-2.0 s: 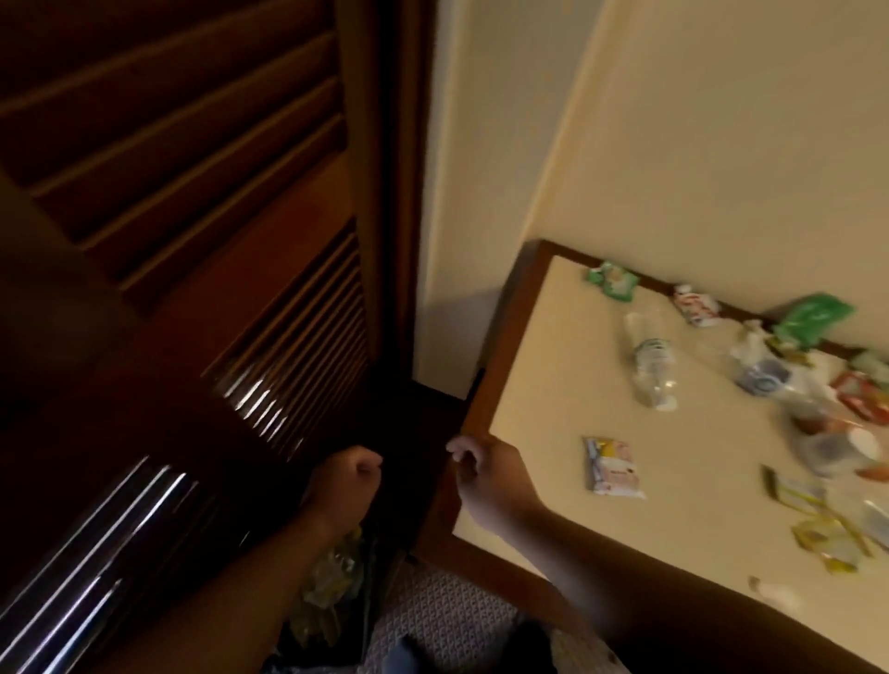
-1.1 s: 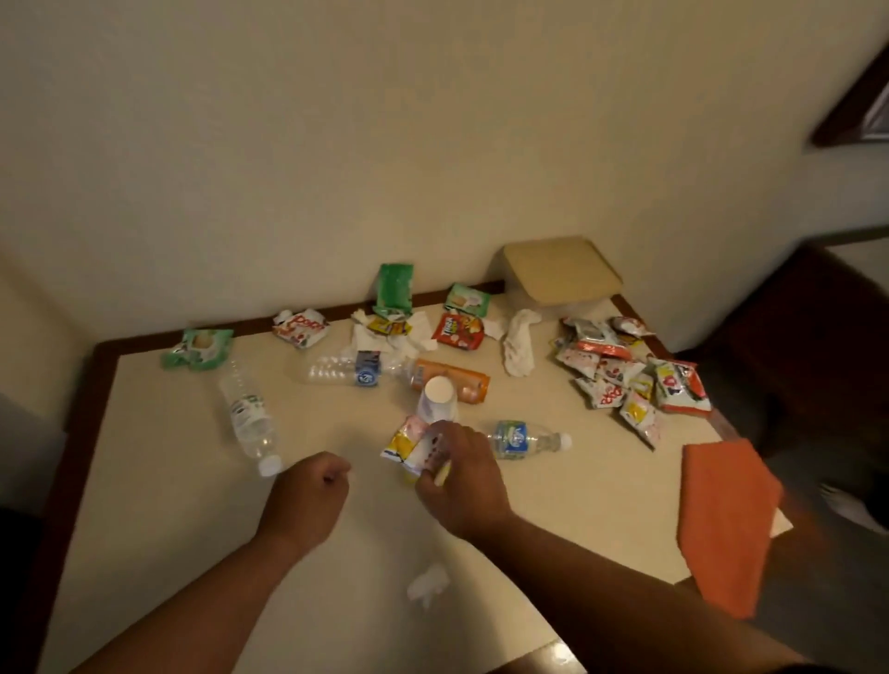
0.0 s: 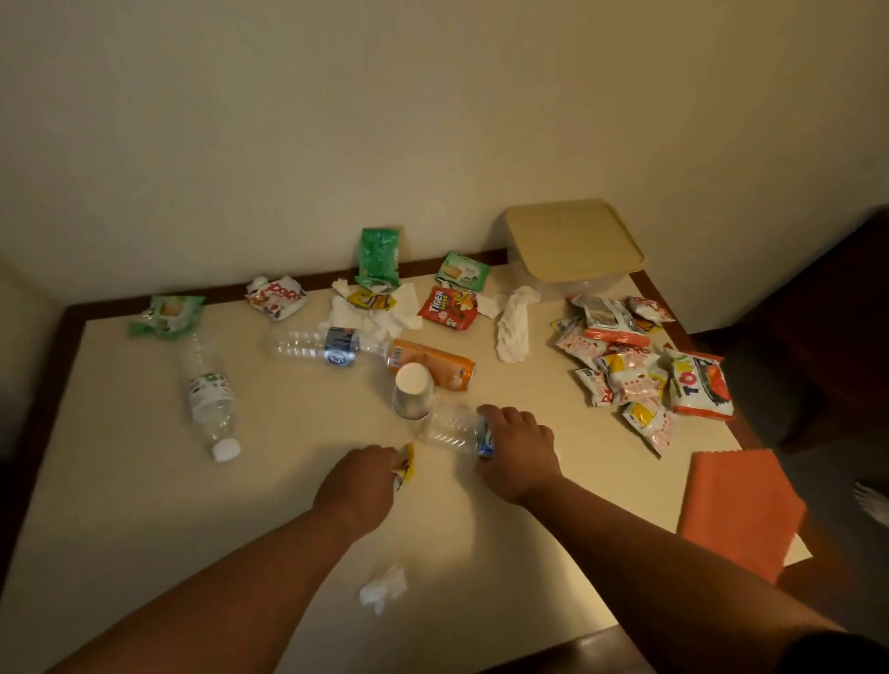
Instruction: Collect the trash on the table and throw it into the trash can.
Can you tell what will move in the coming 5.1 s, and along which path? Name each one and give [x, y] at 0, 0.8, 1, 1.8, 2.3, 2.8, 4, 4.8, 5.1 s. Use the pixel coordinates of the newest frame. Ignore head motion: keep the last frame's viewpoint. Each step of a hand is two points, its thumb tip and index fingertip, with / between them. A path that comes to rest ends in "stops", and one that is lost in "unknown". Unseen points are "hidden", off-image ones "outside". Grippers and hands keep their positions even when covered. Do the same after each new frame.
bunch of yellow wrappers: [404, 466] [355, 580] [245, 544] outside outside hidden hidden hidden hidden
clear bottle with blue-green label: [472, 434] [430, 482] [353, 488] outside outside hidden hidden outside outside
clear bottle with white label: [208, 396] [208, 396] [208, 396] [208, 396] [208, 396] [208, 396] [154, 389] outside outside
white paper cup: [413, 389] [413, 389] [413, 389] [413, 389] [413, 389] [413, 389] [296, 388] outside outside
left hand: [397, 470]/[397, 467] [324, 585]/[330, 581] [213, 569]/[213, 564] outside outside outside [145, 419]/[120, 410] outside outside
right hand: [477, 461]/[481, 408] [402, 538]/[421, 470] [290, 544]/[323, 483] outside outside outside [268, 379]/[299, 355] outside outside

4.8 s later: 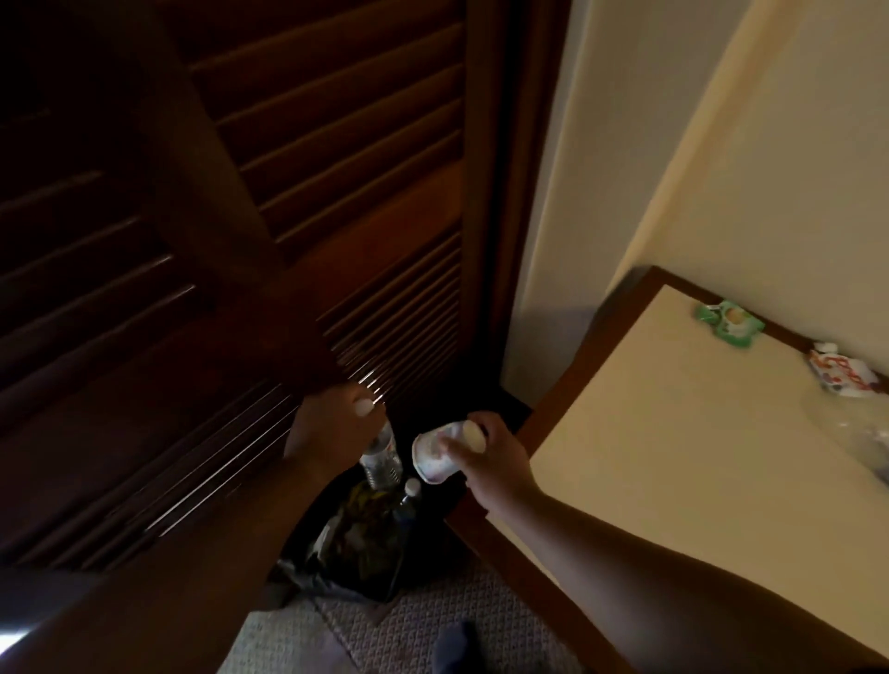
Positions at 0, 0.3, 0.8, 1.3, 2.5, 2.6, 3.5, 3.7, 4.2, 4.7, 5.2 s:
clear bottle with white label: [378, 452] [337, 514] hidden hidden hidden hidden hidden hidden [338, 469] stops
white paper cup: [446, 450] [379, 524] hidden hidden hidden hidden hidden hidden hidden hidden hidden
dark green wrapper: outside outside outside outside outside outside [744, 326] [577, 353] [370, 471] hidden hidden
yellow wrapper with white tissue: outside outside outside outside hidden hidden [729, 383] [559, 405] [346, 525] [321, 550] hidden
red Tiger wrapper: outside outside outside outside outside outside [856, 366] [644, 366] [411, 454] [374, 498] [376, 503]
long crumpled white tissue: outside outside outside outside outside outside [879, 425] [662, 424] [400, 510] [353, 540] [371, 533]
left hand: [383, 408]/[375, 407] [352, 471]/[340, 465] [443, 387]/[447, 390] [779, 390]/[772, 392] outside outside [739, 376]/[749, 371] [570, 396]/[573, 390] [351, 507]/[349, 497] [336, 513]/[347, 508] [456, 382]/[468, 378]
right hand: [442, 440]/[462, 423] [368, 518]/[392, 474] [496, 416]/[484, 414] [878, 454]/[865, 442] outside outside [860, 400]/[853, 385] [641, 399]/[634, 392] [400, 502]/[398, 481] [354, 502]/[380, 500] [515, 382]/[497, 382]

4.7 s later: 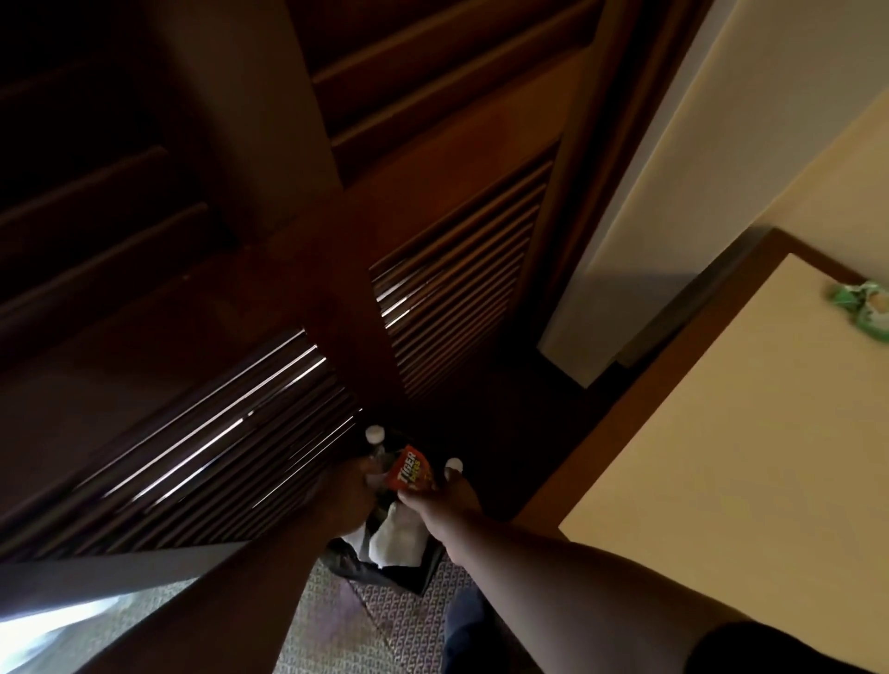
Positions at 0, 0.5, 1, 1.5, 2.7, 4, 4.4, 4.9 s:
long crumpled white tissue: [399, 536] [430, 547] hidden hidden hidden hidden hidden hidden
white and red wrapper: outside outside outside outside outside [379, 493] [389, 486] hidden
light green torn wrapper: [865, 307] [865, 307] [865, 307] [865, 307] outside hidden [369, 523] hidden
white paper napkin: outside outside outside outside outside [401, 534] [414, 522] [423, 503]
left hand: [374, 495]/[386, 491] [543, 363]/[556, 358] outside outside outside [374, 510]/[374, 508] [374, 463]/[361, 455] [637, 347]/[648, 339]
right hand: [396, 486]/[423, 482] [629, 373]/[602, 369] outside outside outside [406, 510]/[418, 493] [395, 487]/[422, 455] [754, 389]/[738, 382]

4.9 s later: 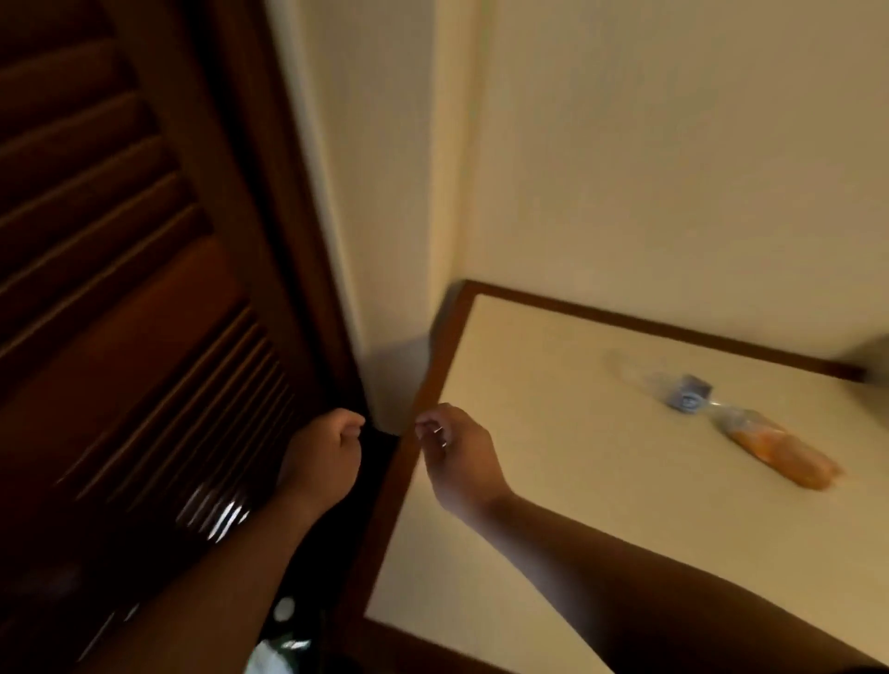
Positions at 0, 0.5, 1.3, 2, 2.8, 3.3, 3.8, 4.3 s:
clear bottle with dark blue label: [682, 392] [682, 392] [673, 398] [285, 539] outside outside stops
orange can: [781, 447] [778, 442] [737, 435] [381, 512] outside outside outside outside
left hand: [349, 432]/[362, 419] [705, 421]/[714, 397] [700, 417]/[699, 378] [303, 526]/[263, 483] outside outside outside outside
right hand: [427, 429]/[418, 427] [810, 463]/[810, 445] [762, 461]/[776, 449] [411, 555]/[418, 511] outside/[251, 658] outside outside outside

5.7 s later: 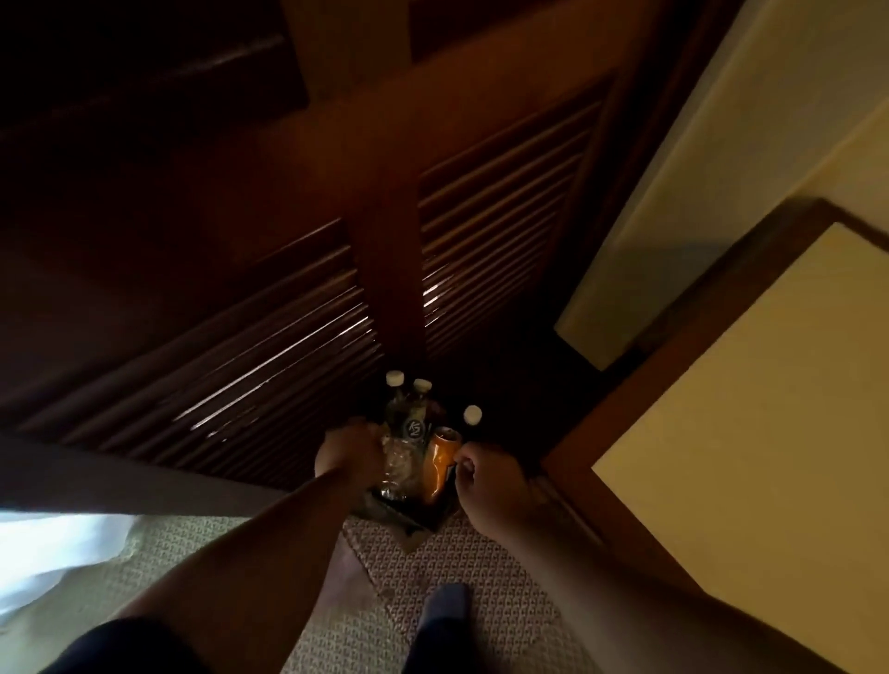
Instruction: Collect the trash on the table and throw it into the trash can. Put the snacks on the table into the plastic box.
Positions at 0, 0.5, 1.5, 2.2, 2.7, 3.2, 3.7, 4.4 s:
left hand: [379, 440]/[381, 436] [537, 338]/[547, 331] outside outside outside outside outside outside
right hand: [462, 458]/[455, 458] [582, 369]/[568, 357] outside outside outside outside outside outside

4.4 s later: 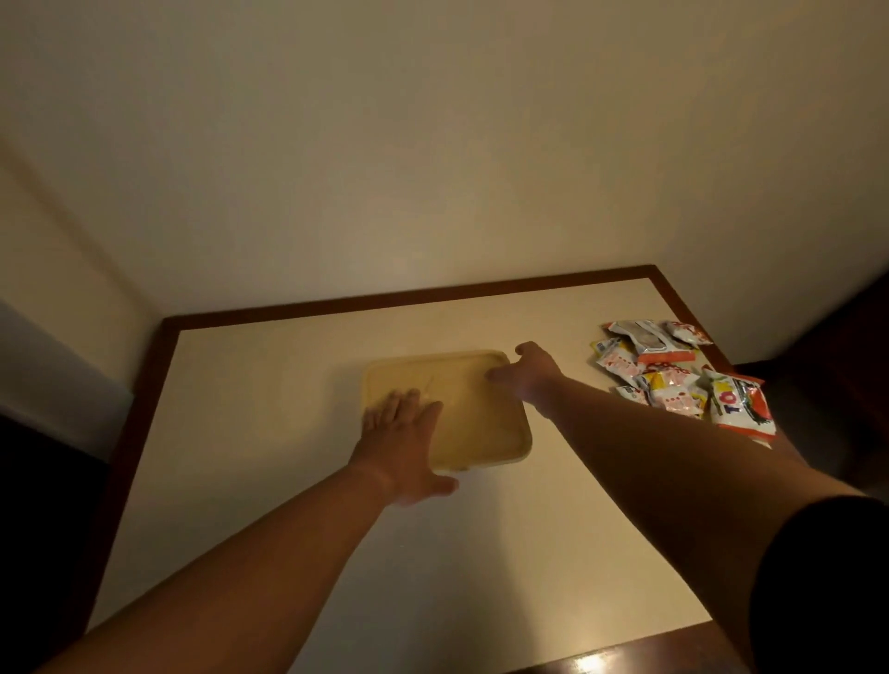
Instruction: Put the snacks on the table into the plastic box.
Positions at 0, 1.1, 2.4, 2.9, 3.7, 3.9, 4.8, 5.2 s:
clear plastic box: [447, 422] [445, 421] [490, 428] [488, 467] [496, 482] stops
tan plastic lid: [446, 409] [423, 295] [377, 453] [346, 429] stops
white and red TO snack bag: [651, 341] [651, 341] [651, 341] [651, 341] [651, 341] [657, 338] [610, 309] [498, 420]
white and red TO snack bag: [740, 404] [740, 404] [740, 404] [740, 404] [740, 388] [735, 402] [707, 347] [552, 433]
left hand: [456, 481]/[436, 400] [389, 315]/[389, 314] [410, 501]/[402, 456] [431, 428]/[416, 405] [634, 350]/[624, 359] [654, 338]/[634, 349] [607, 314]/[598, 301] [501, 469]/[502, 449]
right hand: [487, 375]/[518, 352] [519, 400]/[517, 385] [571, 422]/[553, 389] [556, 427]/[570, 398] [739, 390]/[743, 393] [742, 394]/[786, 389] [732, 332]/[750, 326] [570, 402]/[573, 395]

